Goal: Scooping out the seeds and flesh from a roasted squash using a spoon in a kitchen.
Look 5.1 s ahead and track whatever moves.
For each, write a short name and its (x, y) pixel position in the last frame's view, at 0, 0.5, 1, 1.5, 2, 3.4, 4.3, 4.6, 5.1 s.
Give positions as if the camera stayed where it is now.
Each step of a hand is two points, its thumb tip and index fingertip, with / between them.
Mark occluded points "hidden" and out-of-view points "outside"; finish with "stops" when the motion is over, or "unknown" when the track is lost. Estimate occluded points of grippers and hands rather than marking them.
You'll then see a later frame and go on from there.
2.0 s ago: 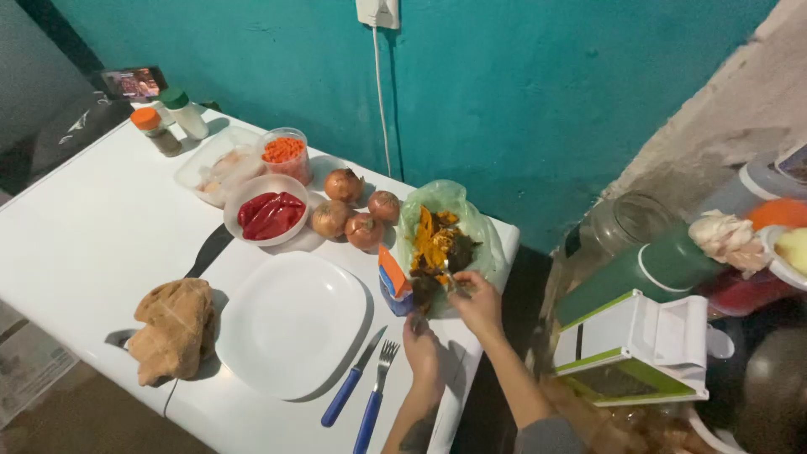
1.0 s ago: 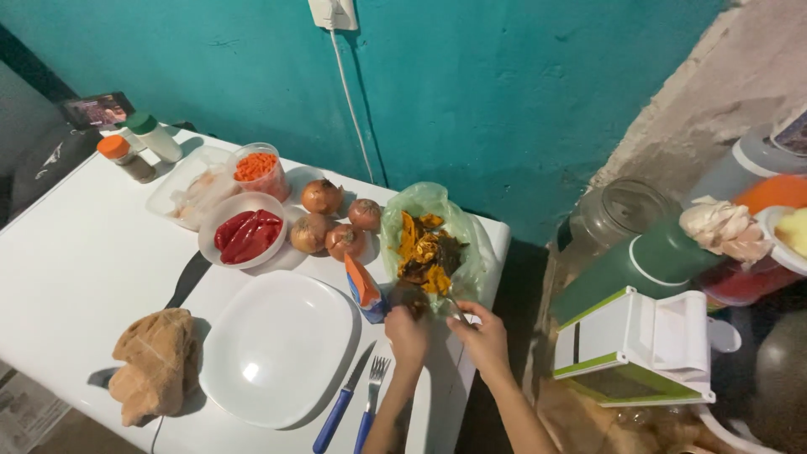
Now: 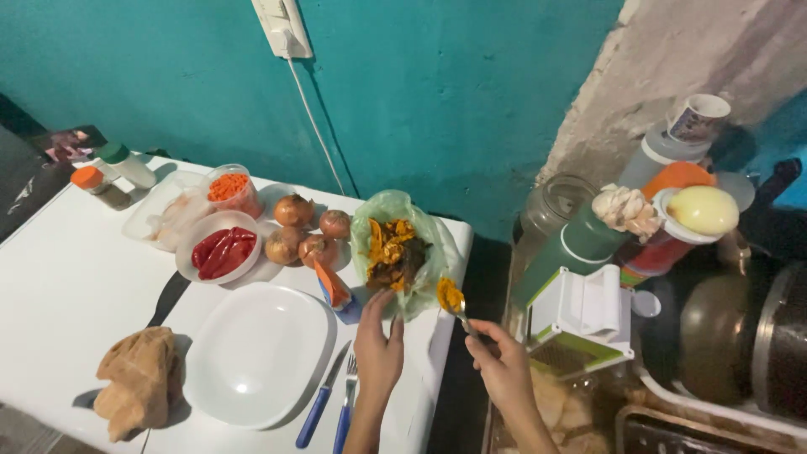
metal spoon: (464, 320) (485, 383) outside outside outside outside outside outside outside
left hand: (400, 318)/(388, 292) (428, 453)/(426, 428) outside outside outside outside outside outside outside
right hand: (468, 339)/(469, 325) (503, 414)/(494, 392) outside outside outside outside outside outside outside

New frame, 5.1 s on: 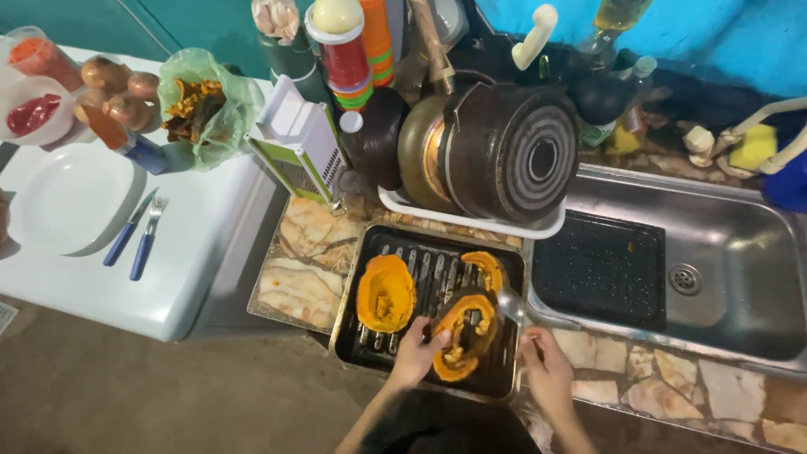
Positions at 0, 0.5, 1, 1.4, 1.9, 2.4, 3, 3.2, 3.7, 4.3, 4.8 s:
metal spoon: (516, 311) (488, 325) (489, 331) (469, 351) (467, 334) (478, 340) (471, 336) (481, 348) (472, 332) (482, 323) (491, 342)
right hand: (524, 338)/(522, 334) (520, 345)/(498, 326) (518, 356)/(500, 336) (504, 365)/(485, 350) (496, 344)/(479, 338) (510, 343)/(491, 337) (494, 339)/(485, 336) (500, 356)/(493, 348) (496, 344)/(483, 332) (498, 331)/(491, 325) (505, 350)/(498, 343)

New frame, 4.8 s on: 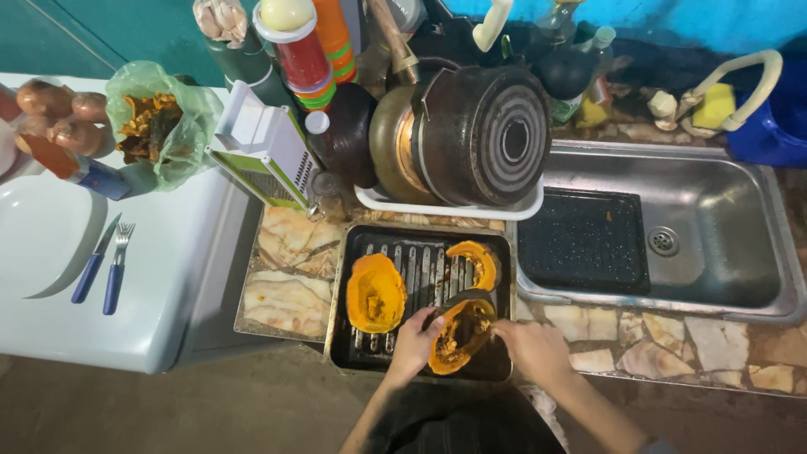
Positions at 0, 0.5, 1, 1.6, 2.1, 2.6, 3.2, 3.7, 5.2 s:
metal spoon: (487, 325) (483, 329) (491, 313) (493, 324) (485, 319) (490, 325) (504, 342) (484, 320) (476, 337)
roasted squash ring with seeds: (460, 333) (461, 331) (469, 335) (460, 333) (458, 338) (459, 339) (464, 342) (461, 340) (444, 324)
left hand: (442, 318)/(439, 311) (442, 317)/(438, 310) (450, 315)/(444, 309) (436, 318)/(432, 304) (431, 318)/(430, 313) (430, 319)/(428, 314) (492, 320)/(488, 297) (466, 306)/(463, 299) (426, 322)/(424, 305)
right hand: (502, 331)/(494, 324) (511, 342)/(498, 332) (520, 332)/(502, 314) (515, 337)/(511, 333) (525, 342)/(498, 320) (525, 347)/(502, 322) (530, 366)/(514, 342) (484, 352)/(488, 320) (483, 344)/(479, 330)

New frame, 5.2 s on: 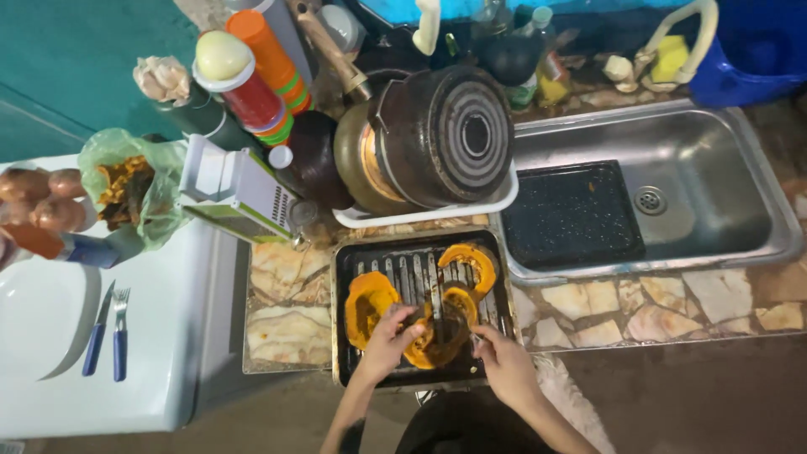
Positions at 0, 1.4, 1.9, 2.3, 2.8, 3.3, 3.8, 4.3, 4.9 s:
metal spoon: (474, 335) (411, 351) (412, 349) (421, 354) (433, 345) (430, 339) (440, 344) (452, 330) (448, 332)
roasted squash ring with seeds: (441, 328) (416, 316) (411, 318) (409, 318) (408, 320) (415, 315) (419, 313) stops
left hand: (422, 329)/(418, 312) (391, 355)/(385, 337) (385, 357)/(378, 339) (384, 357)/(374, 339) (384, 359)/(374, 341) (391, 361)/(383, 343) (419, 353)/(385, 318) (421, 350)/(384, 316) (408, 351)/(361, 315)
right hand: (481, 341)/(476, 327) (422, 372)/(424, 366) (422, 366)/(425, 363) (429, 365)/(431, 371) (442, 359)/(445, 362) (445, 357)/(447, 355) (458, 358)/(454, 350) (475, 334)/(462, 326) (467, 334)/(467, 335)

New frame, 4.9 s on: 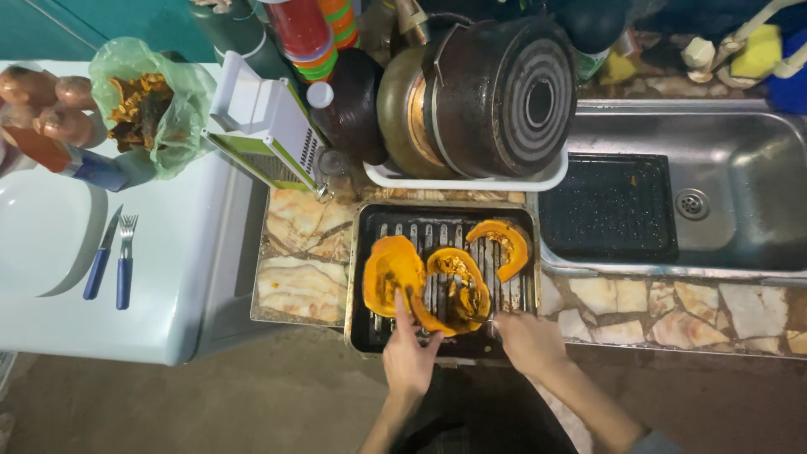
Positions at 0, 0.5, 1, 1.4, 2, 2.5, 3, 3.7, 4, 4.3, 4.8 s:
metal spoon: (482, 320) (487, 311) (491, 299) (491, 288) (484, 285) (492, 286) (490, 280) (475, 285) (478, 291) (464, 306) (488, 302)
left hand: (439, 335)/(394, 291) (497, 359)/(497, 323) (501, 363)/(496, 324) (497, 361)/(493, 321) (504, 350)/(496, 315) (511, 332)/(506, 303) (509, 342)/(510, 319) (499, 355)/(502, 333) (508, 355)/(505, 327) (495, 350)/(495, 327) (500, 347)/(500, 317)
right hand: (502, 325)/(501, 325) (501, 304)/(500, 306) (503, 285)/(498, 284) (498, 275)/(489, 272) (490, 269)/(489, 269) (494, 272)/(489, 275) (497, 271)/(503, 260) (486, 268)/(485, 265) (487, 285)/(490, 275) (476, 299)/(489, 295) (495, 288)/(508, 280)

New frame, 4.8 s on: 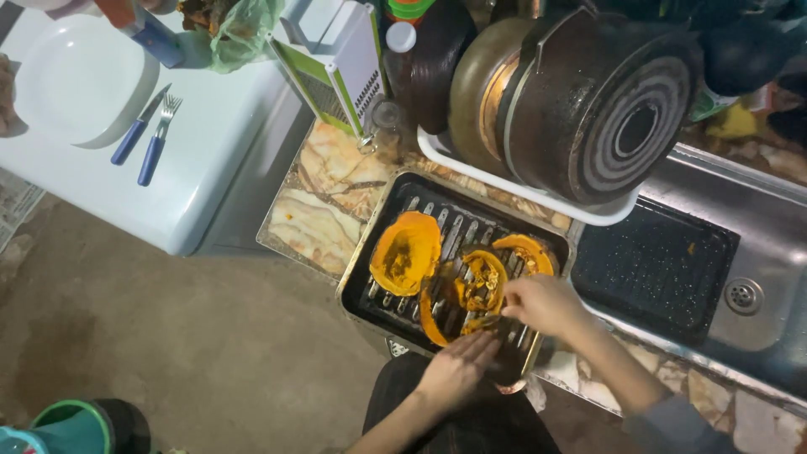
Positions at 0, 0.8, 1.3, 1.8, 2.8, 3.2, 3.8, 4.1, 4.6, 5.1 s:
metal spoon: (487, 320) (501, 307) (515, 320) (516, 334) (434, 301) (498, 330) (500, 313) (500, 309) (503, 316) (497, 301)
roasted squash ring with seeds: (463, 299) (465, 303) (464, 286) (476, 305) (479, 304) (479, 304) (469, 306) stops
left hand: (481, 368)/(493, 340) (497, 368)/(510, 344) (470, 341)/(483, 327) (502, 265)/(506, 263) (401, 302)/(429, 282) (403, 299)/(414, 270) (500, 270)/(508, 269) stops
right hand: (500, 310)/(516, 307) (500, 302)/(507, 296) (517, 337)/(525, 328) (488, 355)/(516, 329) (440, 323)/(451, 306) (494, 361)/(502, 346) (475, 360)/(501, 324) (475, 357)/(501, 321) (485, 374)/(505, 330) (487, 358)/(503, 316)

